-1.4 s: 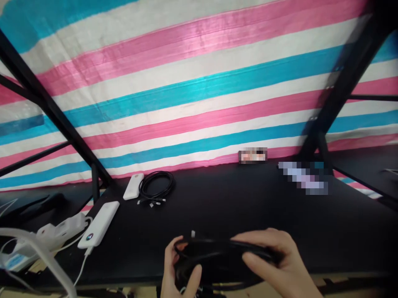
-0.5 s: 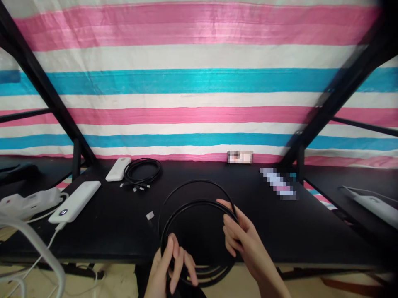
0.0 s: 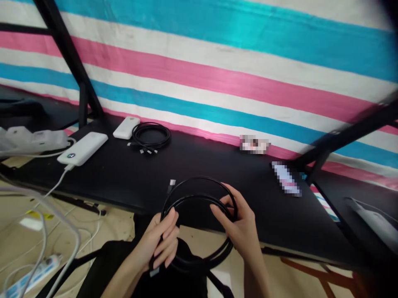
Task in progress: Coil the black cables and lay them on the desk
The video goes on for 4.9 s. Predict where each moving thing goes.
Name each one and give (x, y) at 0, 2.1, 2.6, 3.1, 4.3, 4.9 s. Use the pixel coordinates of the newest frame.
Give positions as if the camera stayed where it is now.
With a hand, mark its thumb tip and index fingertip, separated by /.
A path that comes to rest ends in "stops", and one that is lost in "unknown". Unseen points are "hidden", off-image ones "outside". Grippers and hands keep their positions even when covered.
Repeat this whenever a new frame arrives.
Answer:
black cable: (199, 225) (151, 211) (168, 193) (187, 188) (200, 144) (199, 143)
right hand: (213, 205)/(219, 184) (173, 213)/(178, 224) (191, 188)/(188, 204) (202, 184)/(199, 184) (211, 151)/(217, 144) (212, 150)/(212, 145)

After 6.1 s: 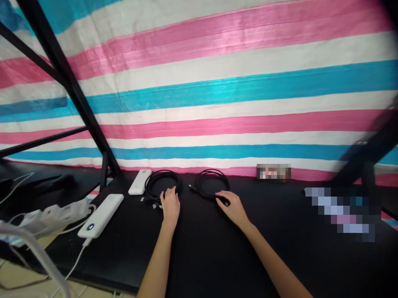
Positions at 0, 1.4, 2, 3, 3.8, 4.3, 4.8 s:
black cable: (164, 183) (165, 182) (151, 166) (209, 260) (227, 280) (232, 272) (236, 268)
left hand: (175, 193)/(177, 186) (178, 191)/(177, 185) (142, 164)/(146, 163) (210, 274)/(204, 245) (216, 240)/(218, 239) (216, 239)/(221, 258) (184, 236)/(179, 256)
right hand: (218, 198)/(215, 195) (218, 198)/(214, 195) (218, 198)/(214, 196) (236, 243)/(230, 231) (237, 242)/(239, 241) (248, 233)/(245, 243) (308, 237)/(305, 243)

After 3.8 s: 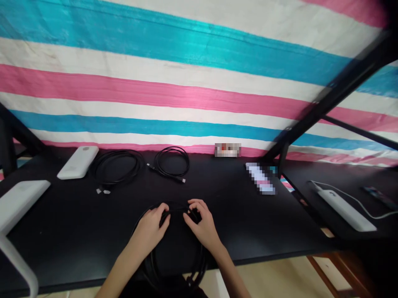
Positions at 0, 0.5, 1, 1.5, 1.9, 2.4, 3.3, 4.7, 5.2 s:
black cable: (174, 247) (178, 242) (180, 240) (175, 239) (179, 254) (193, 274) (182, 292) (193, 218) (173, 260)
left hand: (169, 215)/(171, 214) (166, 217)/(169, 233) (127, 224)/(120, 245) (100, 232)/(103, 247) (112, 256)/(120, 242) (146, 256)/(156, 245) (162, 282)/(155, 271) (148, 220)/(168, 215) (146, 244)/(141, 264)
right hand: (187, 214)/(189, 213) (197, 206)/(194, 214) (240, 203)/(237, 207) (250, 209)/(249, 216) (259, 222)/(251, 230) (244, 234)/(231, 238) outside/(194, 291) (221, 233)/(233, 260) (210, 223)/(195, 223)

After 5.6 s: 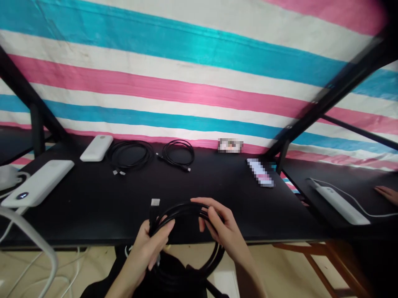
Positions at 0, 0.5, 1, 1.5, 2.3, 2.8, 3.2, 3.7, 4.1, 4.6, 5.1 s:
black cable: (187, 242) (181, 243) (168, 227) (172, 190) (181, 152) stops
black cable: (131, 156) (131, 156) (131, 156) (131, 156) (131, 156) (131, 156) (131, 156) (130, 156) (127, 151) (129, 170) (171, 197)
left hand: (171, 222)/(163, 229) (146, 209)/(168, 219) unknown
right hand: (205, 205)/(191, 200) (204, 210)/(191, 208) (186, 212)/(182, 206) (181, 194)/(181, 197) (189, 156)/(194, 152) (188, 158)/(196, 152) (189, 157)/(195, 150) (199, 156)/(196, 154) (200, 156)/(197, 156) (203, 153)/(196, 155) (181, 186)/(176, 189)

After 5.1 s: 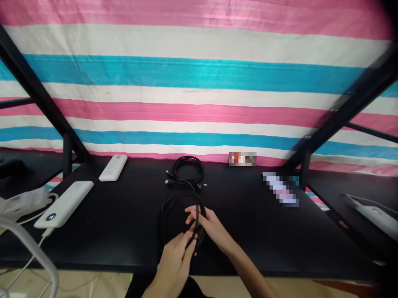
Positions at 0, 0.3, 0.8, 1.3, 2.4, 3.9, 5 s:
black cable: (182, 222) (185, 227) (197, 230) (193, 246) (179, 226) (183, 214) (250, 251)
left hand: (194, 241)/(198, 247) (166, 216)/(173, 219) (139, 227)/(141, 233) (63, 224)/(65, 241) (106, 225)/(100, 252) (160, 225)/(172, 232) (200, 233)/(206, 244)
right hand: (191, 211)/(186, 213) (199, 211)/(192, 213) (266, 218)/(268, 229) (369, 255)/(378, 259) (217, 220)/(214, 219) (191, 221)/(185, 201) (268, 244)/(269, 241)

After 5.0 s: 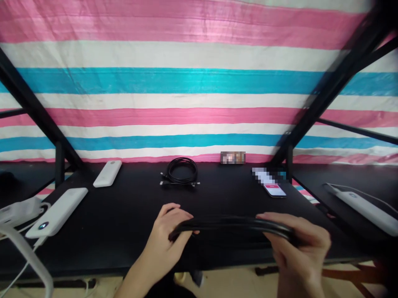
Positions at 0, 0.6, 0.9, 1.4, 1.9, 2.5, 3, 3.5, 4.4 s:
black cable: (231, 227) (200, 227) (212, 219) (204, 218) (199, 240) (178, 203) (183, 171) stops
left hand: (191, 221)/(197, 231) (181, 214)/(178, 214) (186, 213)/(181, 207) (182, 213)/(180, 235) (184, 221)/(176, 243) (165, 196)/(156, 209) (170, 166)/(170, 170) (171, 173)/(167, 168) (171, 173)/(168, 184)
right hand: (248, 221)/(248, 218) (208, 222)/(203, 206) (225, 226)/(222, 218) (228, 206)/(221, 196) (210, 211)/(206, 195) (187, 192)/(187, 190) (193, 170)/(193, 167) (194, 166)/(198, 158) (199, 169)/(199, 166)

